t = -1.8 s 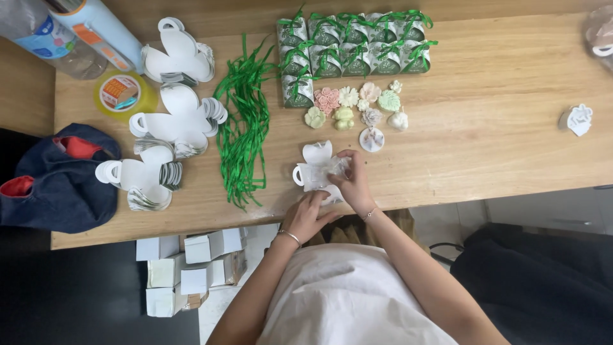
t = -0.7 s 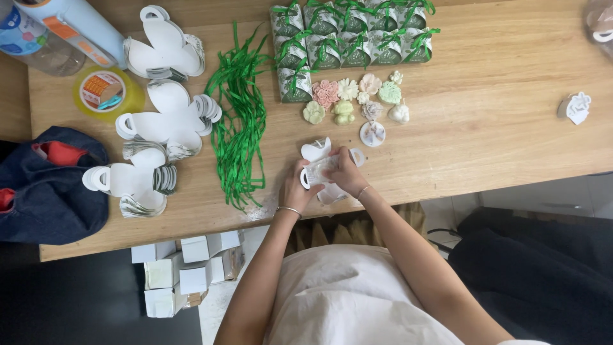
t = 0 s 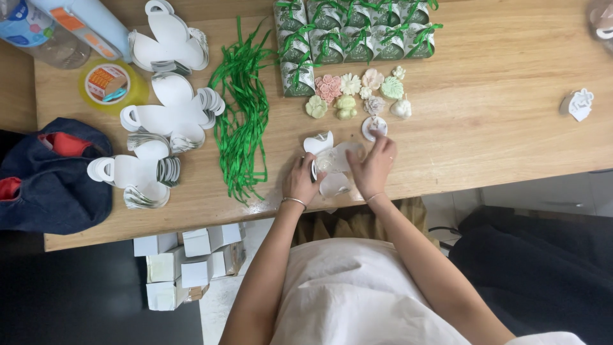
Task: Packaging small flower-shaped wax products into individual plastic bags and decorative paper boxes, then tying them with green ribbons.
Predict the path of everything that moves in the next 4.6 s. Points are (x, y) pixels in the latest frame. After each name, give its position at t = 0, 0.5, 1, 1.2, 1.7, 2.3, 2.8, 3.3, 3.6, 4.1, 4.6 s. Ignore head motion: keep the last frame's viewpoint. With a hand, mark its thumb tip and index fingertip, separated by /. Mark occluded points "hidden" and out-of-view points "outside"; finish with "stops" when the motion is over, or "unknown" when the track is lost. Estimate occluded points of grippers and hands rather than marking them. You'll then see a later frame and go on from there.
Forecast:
green and white paper gift box: (329, 165) (320, 162) (318, 157) (318, 157) (315, 164) (323, 167) (328, 165) stops
left hand: (325, 175)/(313, 159) (322, 173)/(312, 156) (329, 170)/(310, 155) (329, 173)/(309, 151) (308, 172)/(295, 135) (323, 174)/(318, 149) (327, 174)/(324, 148) (329, 176)/(324, 150) (330, 173)/(321, 147) (324, 168)/(317, 145) (322, 167)/(321, 161)
right hand: (347, 155)/(369, 132) (326, 166)/(327, 161) (324, 172)/(323, 165) (328, 167)/(329, 162) (331, 165)/(329, 158) (331, 166)/(327, 158) (333, 164)/(329, 154) (333, 167)/(331, 158) (343, 162)/(339, 154) (349, 168)/(351, 146) (333, 174)/(331, 156)

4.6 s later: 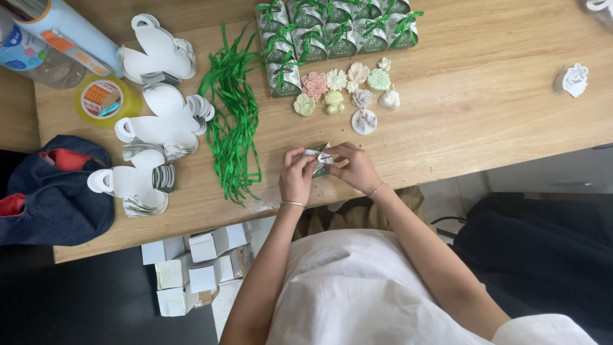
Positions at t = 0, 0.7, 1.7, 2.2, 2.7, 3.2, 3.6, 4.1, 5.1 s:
green and white paper gift box: (320, 160) (318, 159) (300, 165) (298, 163) (301, 163) (302, 177) stops
green ribbon: hidden hidden hidden hidden (257, 164) (280, 170) (330, 180) (368, 168) (332, 208)
left hand: (317, 163)/(315, 157) (309, 164)/(308, 159) (265, 176)/(258, 172) (252, 142)/(242, 136) (259, 154)/(251, 157) (303, 194)/(304, 191) (315, 230)/(311, 230) (318, 236)/(316, 234) (303, 169)/(304, 159)
right hand: (327, 169)/(324, 151) (317, 166)/(314, 157) (313, 163)/(313, 157) (314, 162)/(313, 155) (314, 162)/(312, 154) (290, 173)/(283, 165) (343, 138)/(335, 131) (389, 119)/(389, 107) (330, 167)/(327, 169)

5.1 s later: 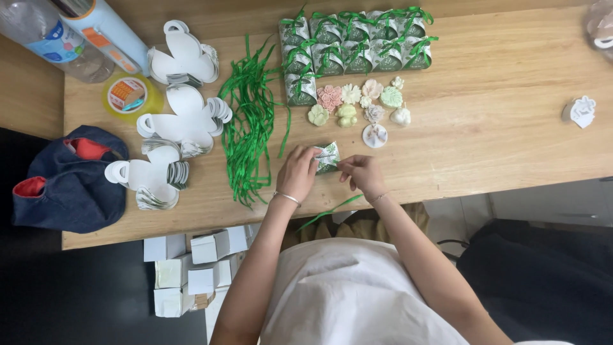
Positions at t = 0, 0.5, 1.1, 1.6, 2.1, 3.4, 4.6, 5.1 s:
green and white paper gift box: (326, 158) (336, 143) (322, 151) stops
green ribbon: (340, 204) (341, 200) (336, 162) (325, 154) (320, 150) (336, 146) (332, 149) (324, 153)
left hand: (317, 162)/(318, 152) (326, 162)/(329, 153) (296, 146)/(292, 146) (272, 127)/(275, 126) (297, 133)/(300, 128) (348, 132)/(341, 101) (333, 151)/(328, 151) (327, 155)/(322, 156)
right hand: (341, 164)/(339, 166) (336, 163)/(334, 163) (346, 162)/(346, 161) (364, 159)/(355, 154) (352, 150)/(346, 143) (337, 146)/(333, 148) (340, 156)/(336, 148) (330, 163)/(326, 127)

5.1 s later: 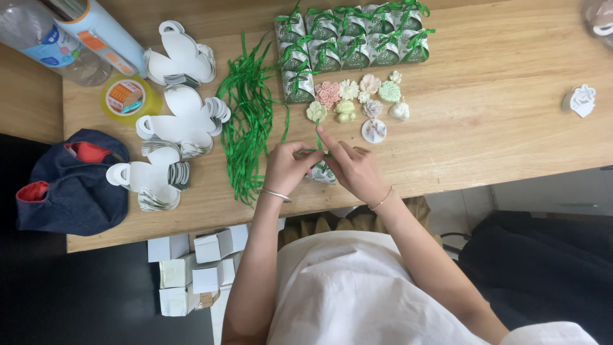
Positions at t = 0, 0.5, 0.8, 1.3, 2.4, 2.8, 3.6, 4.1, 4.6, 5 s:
green ribbon: (320, 153) (321, 162) (327, 162) (332, 152) (327, 158) (323, 157) (321, 167) (322, 167) (323, 168) (326, 163)
left hand: (323, 155)/(318, 156) (325, 160)/(320, 155) (325, 156)/(318, 155) (326, 144)/(327, 145) (242, 161)/(246, 163) (241, 160)/(243, 163) (323, 175)/(317, 164) (313, 170)/(313, 168) (301, 171)/(293, 175) (311, 160)/(317, 156)
right hand: (325, 163)/(320, 128) (327, 162)/(328, 159) (335, 160)/(330, 167) (333, 149)/(332, 148) (390, 148)/(401, 149) (391, 146)/(401, 148) (331, 171)/(329, 167) (333, 169)/(334, 166) (343, 161)/(348, 171) (343, 159)/(338, 161)

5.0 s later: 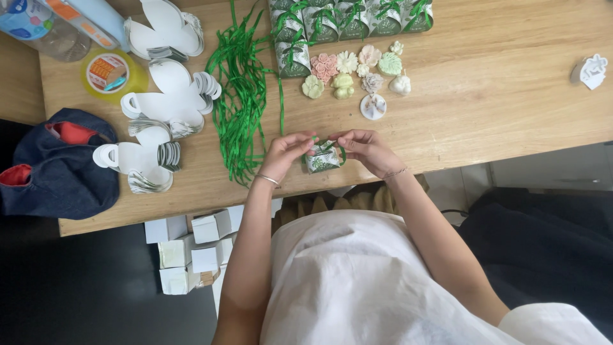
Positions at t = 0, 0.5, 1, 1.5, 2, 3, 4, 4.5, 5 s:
left hand: (310, 143)/(316, 139) (320, 144)/(321, 138) (326, 147)/(321, 131) (326, 144)/(321, 144) (327, 147)/(320, 146) (321, 150)/(316, 144) (327, 154)/(322, 154) (305, 153)/(300, 153) (298, 147)/(292, 149)
right hand: (343, 141)/(338, 144) (335, 137)/(330, 134) (332, 145)/(324, 140) (330, 139)/(328, 139) (329, 138)/(329, 138) (329, 135)/(329, 138) (333, 135)/(331, 137) (349, 131)/(349, 136) (349, 134)/(349, 138)

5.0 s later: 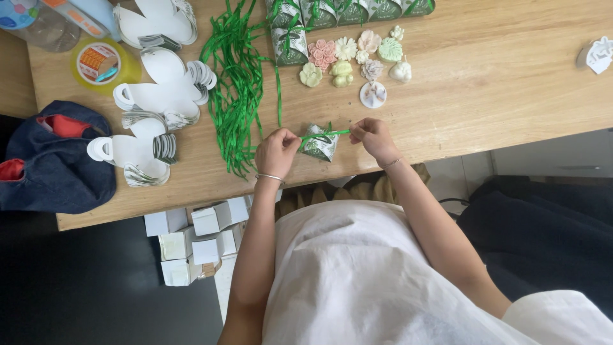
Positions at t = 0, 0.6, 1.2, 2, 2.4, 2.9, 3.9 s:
green and white paper gift box: (320, 143) (322, 143) (339, 134) (350, 116) (365, 46) (327, 13) (313, 31)
green ribbon: (324, 134) (323, 141) (341, 134) (351, 117) (370, 51) (328, 16) (312, 29)
pink wax flower: (322, 53) (322, 53) (322, 53) (331, 50) (328, 72) (330, 81) (330, 81)
pale green wax flower: (310, 74) (310, 74) (310, 74) (313, 75) (310, 88) (314, 104) (314, 104)
yellow-green wax figure: (341, 74) (341, 74) (341, 74) (349, 75) (348, 73) (348, 71) (349, 91)
white wax daisy: (346, 49) (346, 49) (346, 49) (353, 46) (354, 49) (354, 63) (354, 63)
flat white paper box blank: (133, 150) (133, 150) (133, 150) (133, 150) (133, 150) (133, 150) (158, 146)
left hand: (300, 139)/(294, 141) (297, 164)/(292, 158) (305, 137)/(300, 127) (362, 61)/(355, 31) (355, 76)/(350, 42) (293, 114)/(292, 99) (172, 108)/(165, 98)
right hand: (352, 126)/(352, 130) (329, 148)/(333, 120) (348, 140)/(344, 131) (357, 130)/(358, 119) (383, 60)/(379, 53) (337, 24)/(333, 15) (325, 117)/(321, 100)

